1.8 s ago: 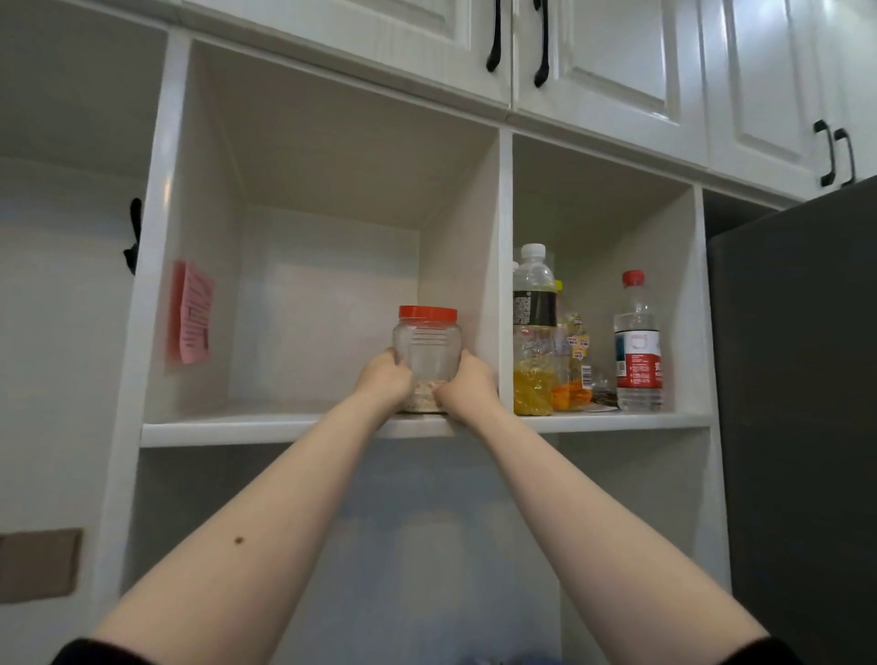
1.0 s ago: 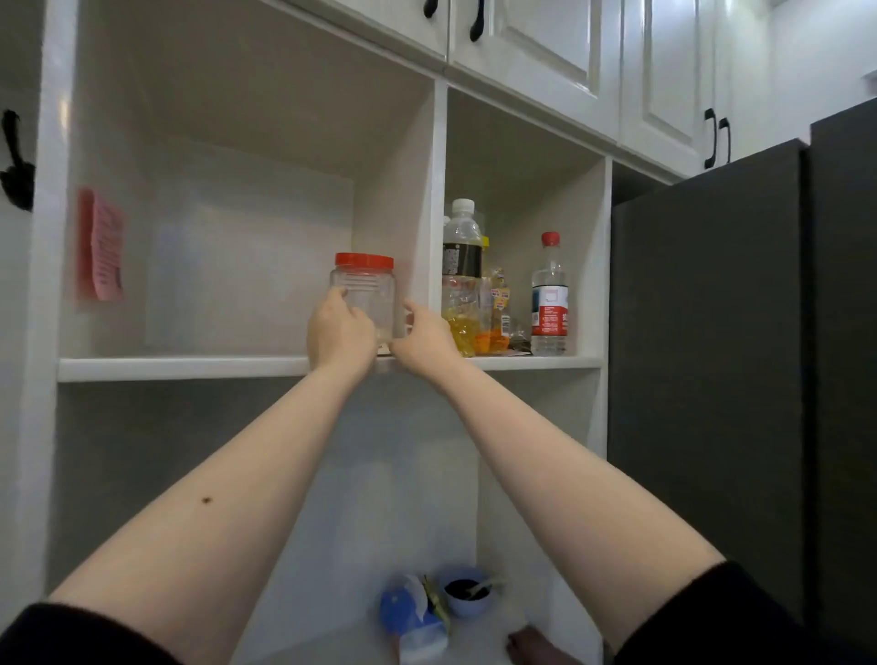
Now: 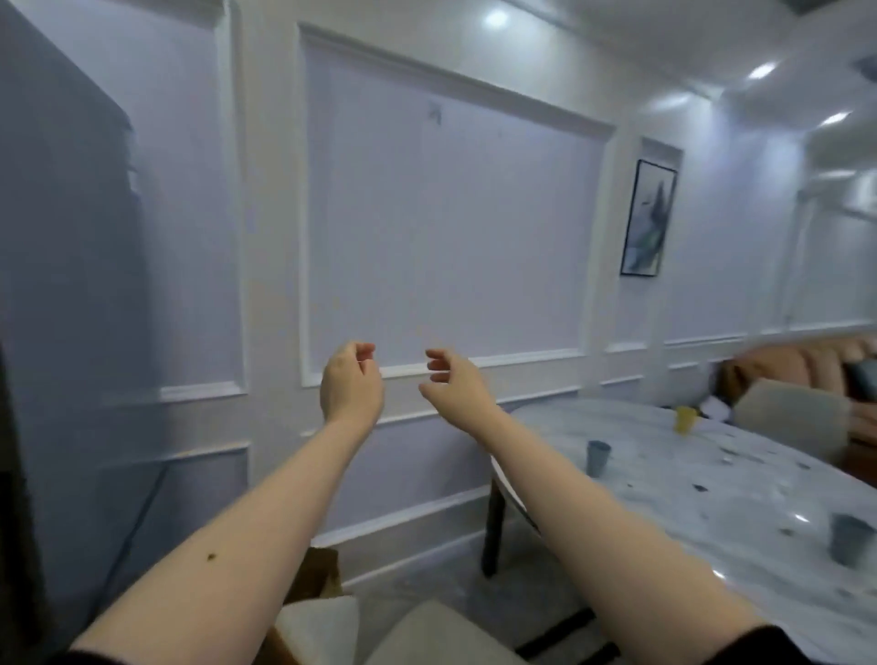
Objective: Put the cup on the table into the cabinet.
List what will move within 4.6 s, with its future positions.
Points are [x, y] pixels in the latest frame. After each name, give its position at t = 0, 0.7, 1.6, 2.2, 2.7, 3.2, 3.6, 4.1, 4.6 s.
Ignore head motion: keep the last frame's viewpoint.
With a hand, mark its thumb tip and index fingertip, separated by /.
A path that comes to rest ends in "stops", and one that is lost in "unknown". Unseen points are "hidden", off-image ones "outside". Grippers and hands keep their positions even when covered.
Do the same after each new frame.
blue-grey cup: [598, 458] [598, 458] [598, 458] [598, 458] [598, 458] [602, 459] [610, 463] [662, 453] [741, 489]
cream plastic spoon: hidden [572, 467] [572, 467] [572, 467] [572, 467] [572, 467] [571, 467] [633, 433] [729, 485]
left hand: [360, 359]/[368, 348] [725, 442]/[728, 433] [692, 438]/[695, 435] [696, 451]/[699, 451] [613, 451]/[609, 451] [592, 469]/[586, 464] [585, 468]/[586, 470] [621, 423]/[624, 422] [714, 455]/[714, 455]
right hand: [425, 385]/[428, 354] [809, 473]/[811, 451] [749, 458]/[756, 447] [736, 462]/[738, 455] [645, 453]/[643, 446] [609, 455]/[609, 454] [612, 457]/[617, 456] [654, 450]/[665, 445] [729, 483]/[756, 462]

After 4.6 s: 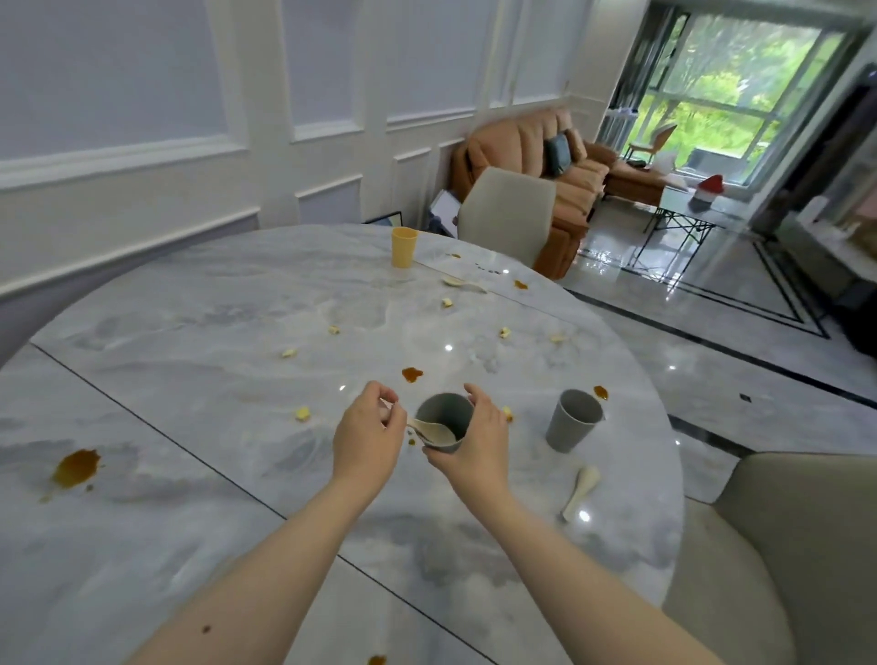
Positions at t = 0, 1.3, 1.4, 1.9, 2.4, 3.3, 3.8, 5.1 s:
blue-grey cup: [444, 422] [534, 438] [537, 438] [536, 427] [538, 405] [513, 411] [266, 492] hidden
taupe grey cup: [573, 420] [573, 420] [573, 420] [573, 420] [573, 420] [546, 414] [333, 453] hidden
cream plastic spoon: [425, 429] [521, 441] [524, 442] [525, 432] [529, 410] [503, 419] [262, 507] hidden
cream plastic spoon: [580, 492] [580, 492] [575, 502] [565, 483] [600, 394] [560, 415] [346, 450] hidden
left hand: [395, 398]/[395, 398] [550, 472]/[525, 434] [556, 473]/[528, 435] [561, 455]/[529, 424] [561, 433]/[532, 404] [537, 438]/[503, 409] [317, 521]/[248, 489] unknown
right hand: [421, 443]/[466, 381] [592, 493]/[576, 487] [585, 497]/[573, 490] [583, 492]/[576, 480] [604, 395]/[600, 387] [557, 423]/[553, 412] [346, 465]/[339, 450] unknown

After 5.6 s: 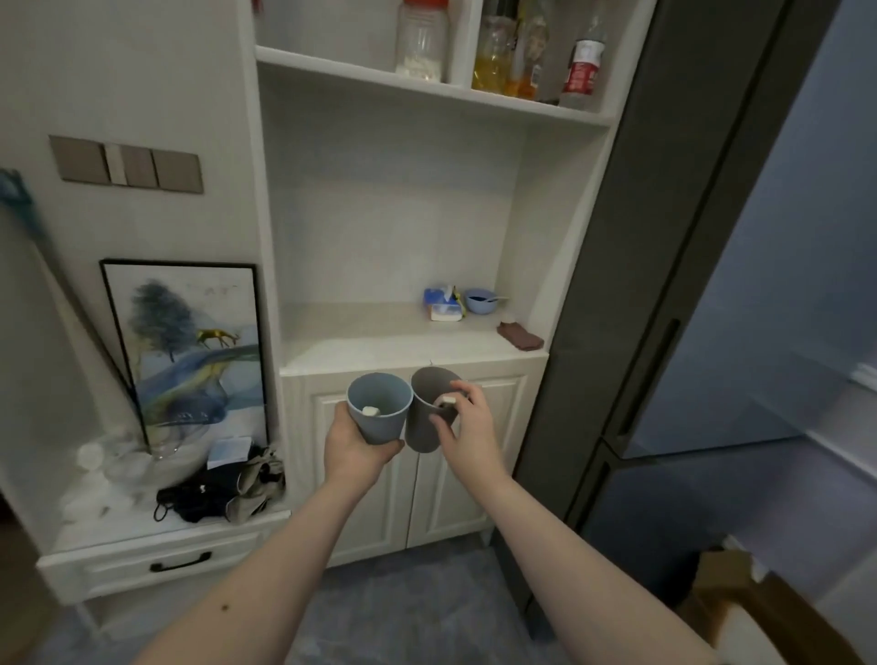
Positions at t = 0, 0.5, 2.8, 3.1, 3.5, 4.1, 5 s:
blue-grey cup: [380, 406] [370, 319] [308, 289] [310, 286] [310, 286] [310, 286] hidden
taupe grey cup: [430, 407] [404, 328] [338, 284] [340, 286] [340, 286] [340, 286] hidden
cream plastic spoon: [370, 410] [367, 316] [306, 282] [308, 274] [308, 274] [308, 274] hidden
cream plastic spoon: [445, 399] [415, 314] [341, 273] [342, 273] [342, 273] [342, 273] hidden
left hand: [402, 441]/[367, 404] [389, 344]/[358, 326] [317, 308]/[305, 306] [325, 309]/[315, 306] [324, 318]/[315, 316] [215, 384]/[218, 376] unknown
right hand: [435, 417]/[440, 410] [408, 328]/[412, 321] [342, 286]/[349, 269] [345, 293]/[357, 278] [343, 308]/[351, 293] [251, 377]/[243, 371] unknown

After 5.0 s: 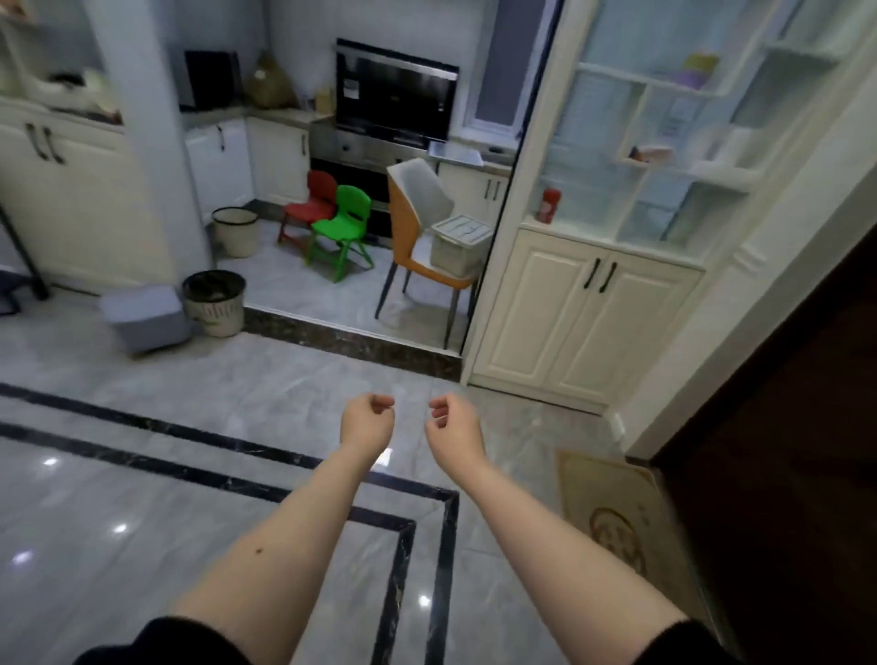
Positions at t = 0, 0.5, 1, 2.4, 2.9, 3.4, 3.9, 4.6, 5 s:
left hand: [387, 409]/[393, 401] [176, 321]/[180, 315] outside outside unknown
right hand: [432, 419]/[430, 407] [222, 307]/[219, 303] outside outside unknown

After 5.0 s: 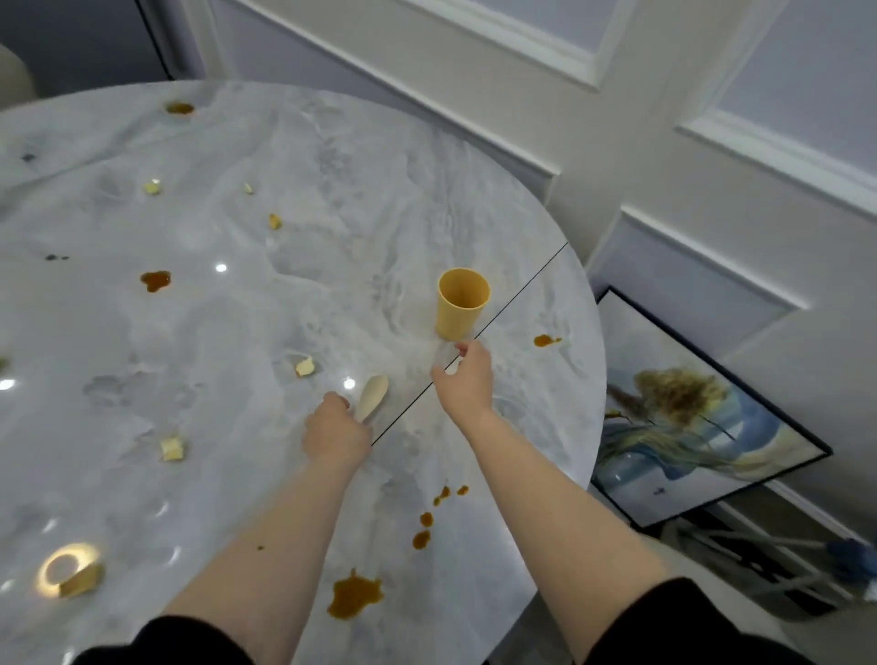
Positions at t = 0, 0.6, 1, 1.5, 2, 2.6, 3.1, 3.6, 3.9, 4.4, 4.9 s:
yellow cup: [460, 303] [461, 295] [436, 295] [307, 370] outside hidden hidden hidden hidden hidden outside
cream plastic spoon: [369, 400] [402, 334] [383, 319] [272, 416] outside hidden hidden hidden hidden hidden outside
left hand: [358, 426]/[345, 408] [408, 351]/[405, 356] [382, 327]/[389, 340] [264, 445]/[266, 453] unknown
right hand: [435, 366]/[457, 343] [435, 304]/[476, 283] [417, 311]/[448, 277] [290, 430]/[308, 352] outside unknown

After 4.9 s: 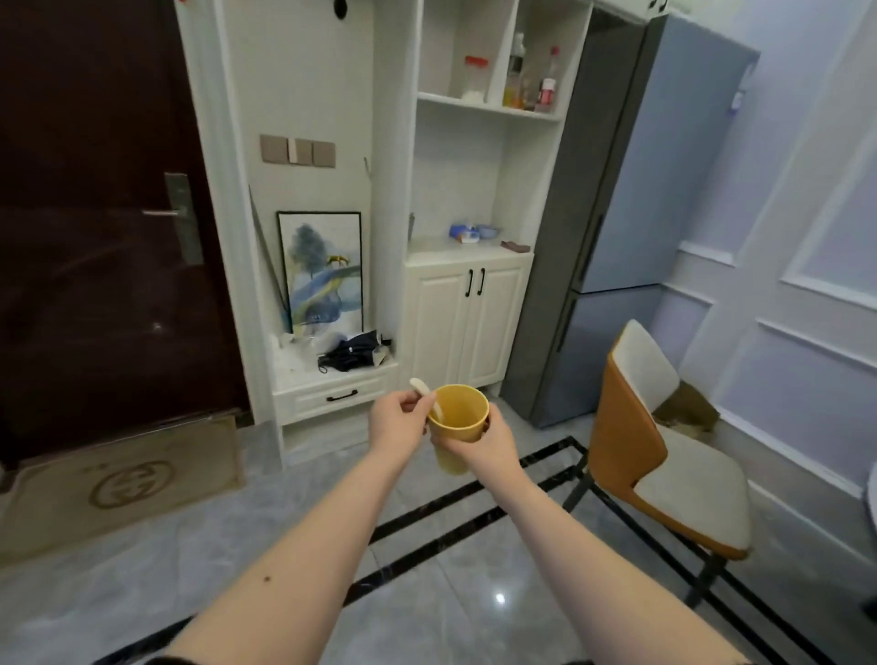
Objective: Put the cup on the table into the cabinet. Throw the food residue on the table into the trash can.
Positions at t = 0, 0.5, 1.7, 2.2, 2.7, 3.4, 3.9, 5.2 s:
yellow cup: [458, 421] [464, 312] [440, 239] [422, 249] [411, 244] [410, 245] [410, 245] hidden
cream plastic spoon: [428, 398] [443, 266] [444, 203] [427, 217] [417, 215] [415, 214] hidden hidden
left hand: [436, 396]/[437, 405] [440, 272]/[444, 277] [446, 226]/[441, 225] [431, 231]/[433, 228] [426, 228]/[428, 227] [441, 234]/[441, 235] [512, 243]/[516, 244] [750, 442]/[762, 452]
right hand: [428, 440]/[461, 407] [440, 289]/[461, 280] [444, 217]/[450, 211] [429, 226]/[434, 222] [421, 224]/[425, 216] [455, 233]/[455, 229] [525, 244]/[526, 241] [732, 450]/[753, 454]

